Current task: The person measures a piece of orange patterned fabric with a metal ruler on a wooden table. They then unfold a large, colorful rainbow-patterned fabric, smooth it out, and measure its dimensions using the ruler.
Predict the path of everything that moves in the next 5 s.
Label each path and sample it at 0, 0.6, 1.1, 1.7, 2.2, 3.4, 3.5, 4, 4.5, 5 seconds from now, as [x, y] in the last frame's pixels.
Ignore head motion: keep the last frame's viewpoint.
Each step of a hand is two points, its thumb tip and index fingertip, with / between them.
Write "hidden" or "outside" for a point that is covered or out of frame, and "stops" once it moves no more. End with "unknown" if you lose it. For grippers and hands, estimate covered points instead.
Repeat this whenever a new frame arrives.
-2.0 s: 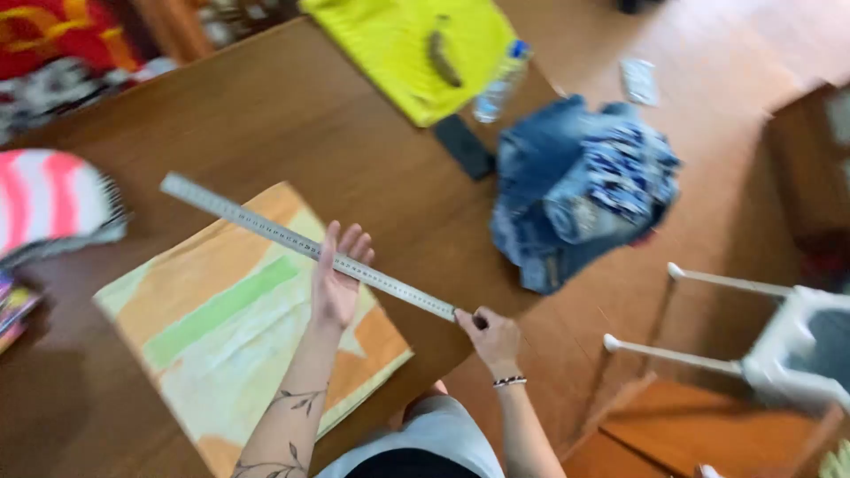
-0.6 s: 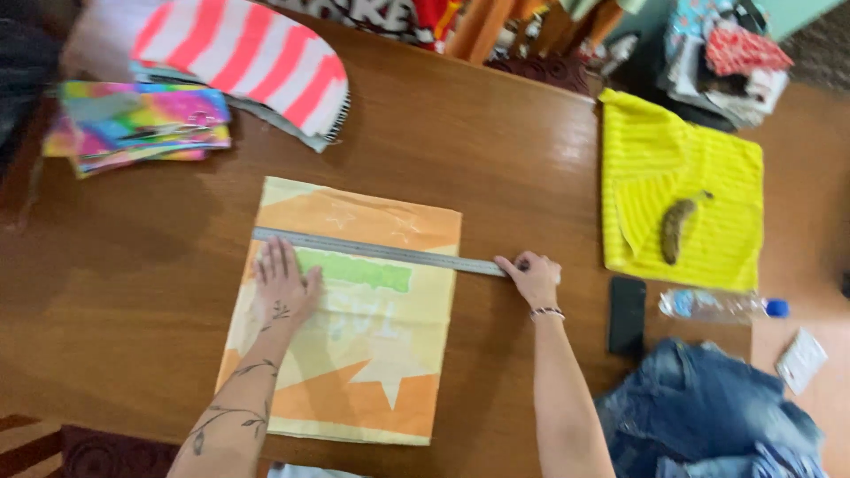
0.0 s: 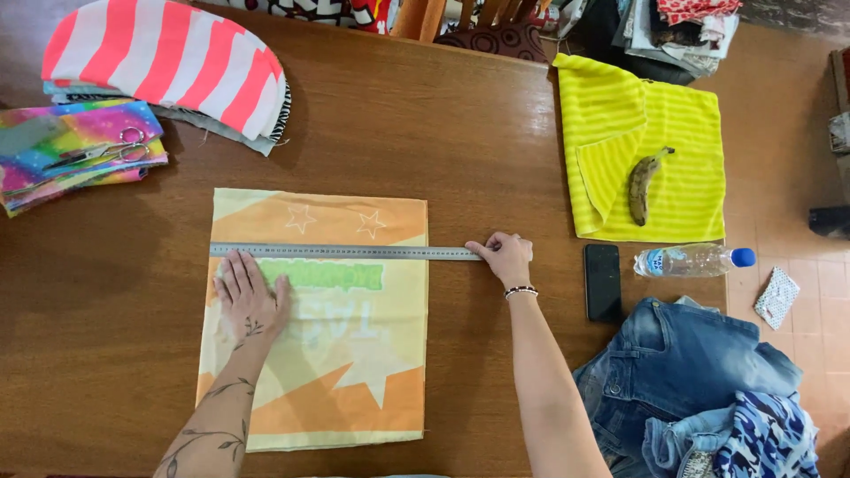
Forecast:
metal ruler: [356, 251] [374, 234] [479, 213] [474, 233] [471, 226] [511, 330] [511, 320] [441, 309] stops
orange patterned fabric: [319, 316] [319, 316] [319, 316] [319, 316] [315, 320] [363, 323] [369, 322] [373, 315] stops
left hand: [285, 279]/[245, 254] [286, 312]/[253, 285] [310, 379]/[290, 344] [385, 377]/[378, 340] [305, 387]/[267, 356] [451, 330]/[448, 302] [432, 307]/[428, 281] [417, 279]/[406, 248] [416, 288]/[411, 255] [414, 291]/[411, 259]
right hand: [464, 245]/[486, 251] [488, 242]/[493, 263] [501, 329]/[498, 337] [473, 352]/[492, 335] [469, 343]/[489, 333] [539, 466]/[534, 469] [540, 459]/[538, 462] [498, 421]/[505, 420] [499, 421]/[514, 423] [497, 418]/[515, 421]

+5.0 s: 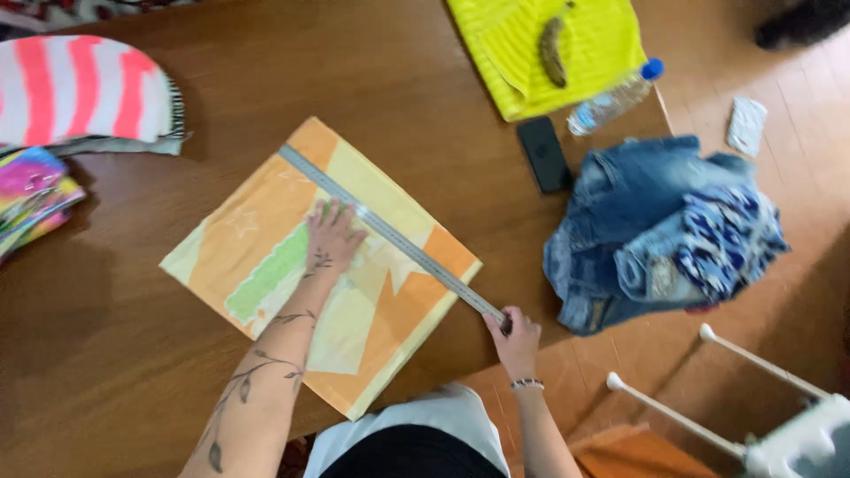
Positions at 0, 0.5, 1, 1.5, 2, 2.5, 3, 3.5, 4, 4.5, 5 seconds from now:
metal ruler: [394, 236] [390, 235] [390, 235] [393, 236] [411, 207] [422, 151] [439, 176] stops
left hand: [366, 233]/[352, 206] [366, 232]/[350, 205] [366, 232]/[349, 205] [365, 231]/[350, 205] [362, 291]/[345, 253] [373, 340]/[354, 306] [421, 315]/[407, 299] [393, 292]/[384, 298] [382, 289]/[377, 304] stops
right hand: [483, 316]/[502, 314] [483, 317]/[507, 309] [482, 317]/[506, 309] [483, 317]/[506, 310] [490, 291]/[498, 292] [484, 262]/[497, 250] [454, 273]/[458, 269] [429, 280]/[433, 274] [445, 274]/[458, 258] [443, 275]/[461, 279] [442, 274]/[459, 276]

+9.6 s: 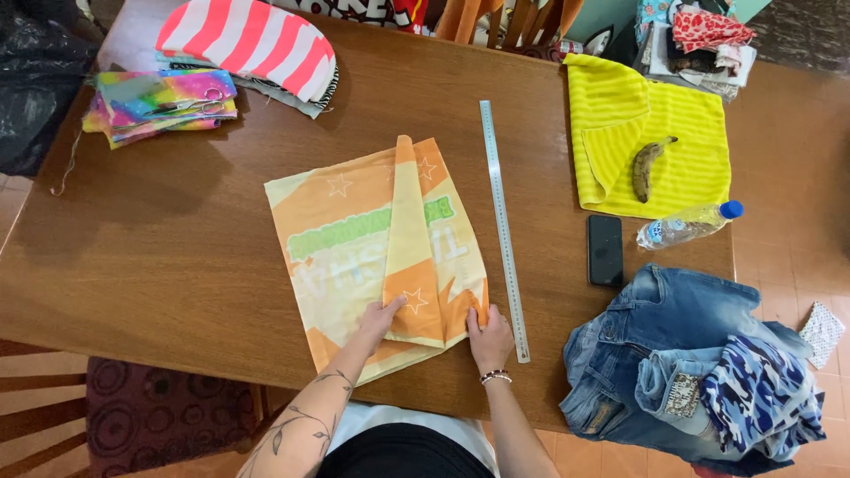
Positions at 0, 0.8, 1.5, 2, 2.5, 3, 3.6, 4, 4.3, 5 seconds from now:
orange patterned fabric: [377, 255] [377, 256] [380, 252] [381, 255] [381, 256] [382, 262] [384, 258] [393, 234] [404, 181] [415, 139]
left hand: [410, 299]/[397, 312] [410, 299]/[399, 312] [413, 299]/[397, 310] [473, 323]/[482, 310] [393, 329]/[389, 303] [402, 392]/[415, 348] [383, 328]/[359, 290] [385, 297]/[367, 254] [370, 250]/[351, 211] [210, 148]/[195, 127]
right hand: [470, 309]/[482, 317] [470, 310]/[483, 318] [496, 319]/[510, 311] [470, 306]/[492, 293] [501, 312]/[504, 311] [472, 310]/[479, 294] [424, 287]/[436, 260] [362, 207]/[380, 172] [378, 139]/[407, 115] [308, 136]/[300, 129]

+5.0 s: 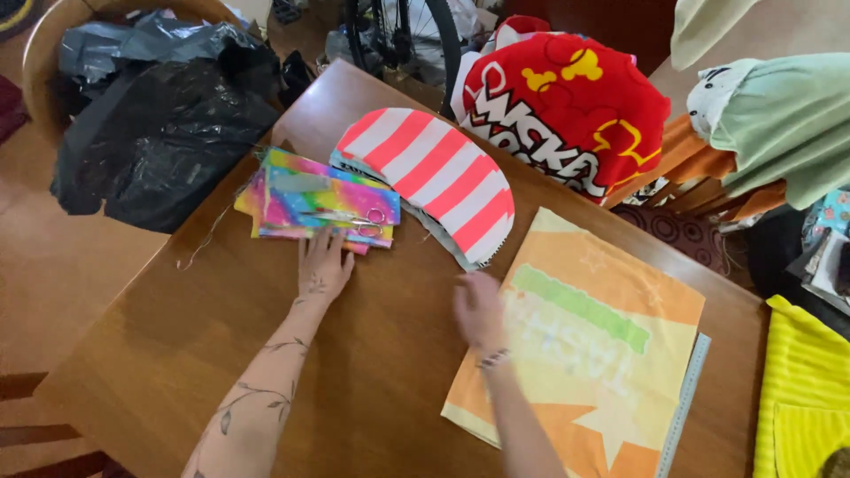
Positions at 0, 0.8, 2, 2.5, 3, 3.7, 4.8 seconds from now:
rainbow-patterned fabric: [319, 203] [337, 249] [357, 259] [345, 261] [359, 443] outside outside
metal scissors: [356, 220] [375, 272] [638, 411] stops
small grey scrap: [300, 183] [327, 237] [574, 326] stops
left hand: [349, 255]/[344, 232] [329, 252]/[324, 236] [462, 306]/[468, 270] [386, 263]/[390, 255] [352, 342]/[348, 362] [407, 385]/[383, 384] outside
right hand: [460, 289]/[455, 280] [364, 270]/[366, 261] [571, 407]/[591, 389] [450, 439]/[447, 427] [423, 420]/[508, 376] outside/[412, 430] outside

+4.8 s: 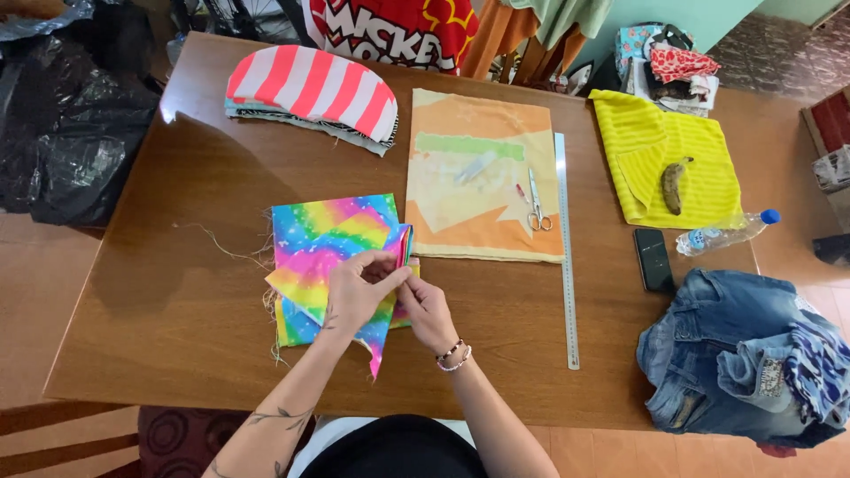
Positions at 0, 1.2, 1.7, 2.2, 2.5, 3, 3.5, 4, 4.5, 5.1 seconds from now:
rainbow-patterned fabric: [340, 272] [372, 292] [394, 242] [382, 281] [379, 236] [398, 232] outside [407, 265] [397, 237] [376, 161]
pink and white striped fabric stack: [312, 96] [312, 96] [312, 96] [312, 96] [312, 96] [312, 96] [312, 96] [312, 96] [312, 96] [300, 62]
left hand: [410, 273]/[399, 258] [380, 260]/[367, 276] [296, 140]/[300, 156] [201, 202]/[183, 157] [66, 85]/[65, 67] [74, 67]/[114, 33] outside [240, 310]/[268, 285] [268, 145]/[265, 156] [280, 87]/[279, 98]
right hand: [398, 280]/[393, 301] [442, 287]/[472, 229] [590, 238]/[582, 244] [665, 256]/[666, 228] [722, 241]/[709, 220] [780, 128]/[728, 102] outside [561, 312]/[565, 311] [464, 267]/[463, 255] [364, 216]/[360, 213]

